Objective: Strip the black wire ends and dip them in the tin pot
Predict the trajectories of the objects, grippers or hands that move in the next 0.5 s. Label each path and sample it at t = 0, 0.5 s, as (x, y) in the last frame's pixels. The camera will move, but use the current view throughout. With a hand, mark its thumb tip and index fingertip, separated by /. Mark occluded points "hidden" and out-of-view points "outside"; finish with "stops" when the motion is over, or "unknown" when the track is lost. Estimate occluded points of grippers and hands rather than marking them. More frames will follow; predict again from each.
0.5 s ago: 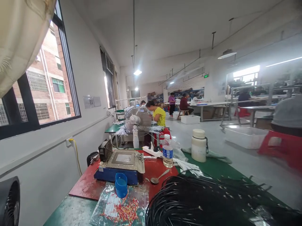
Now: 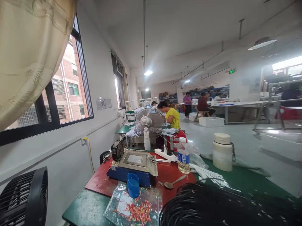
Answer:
left hand: (125, 177)/(131, 177) outside

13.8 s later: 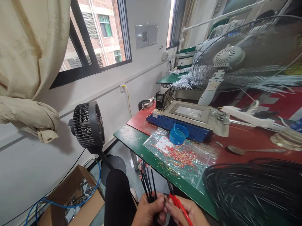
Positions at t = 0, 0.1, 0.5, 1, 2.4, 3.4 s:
left hand: (164, 196)/(164, 206) (164, 196)/(165, 208) (163, 199)/(167, 207) (163, 200)/(167, 211) (161, 196)/(163, 203) (162, 196)/(163, 198)

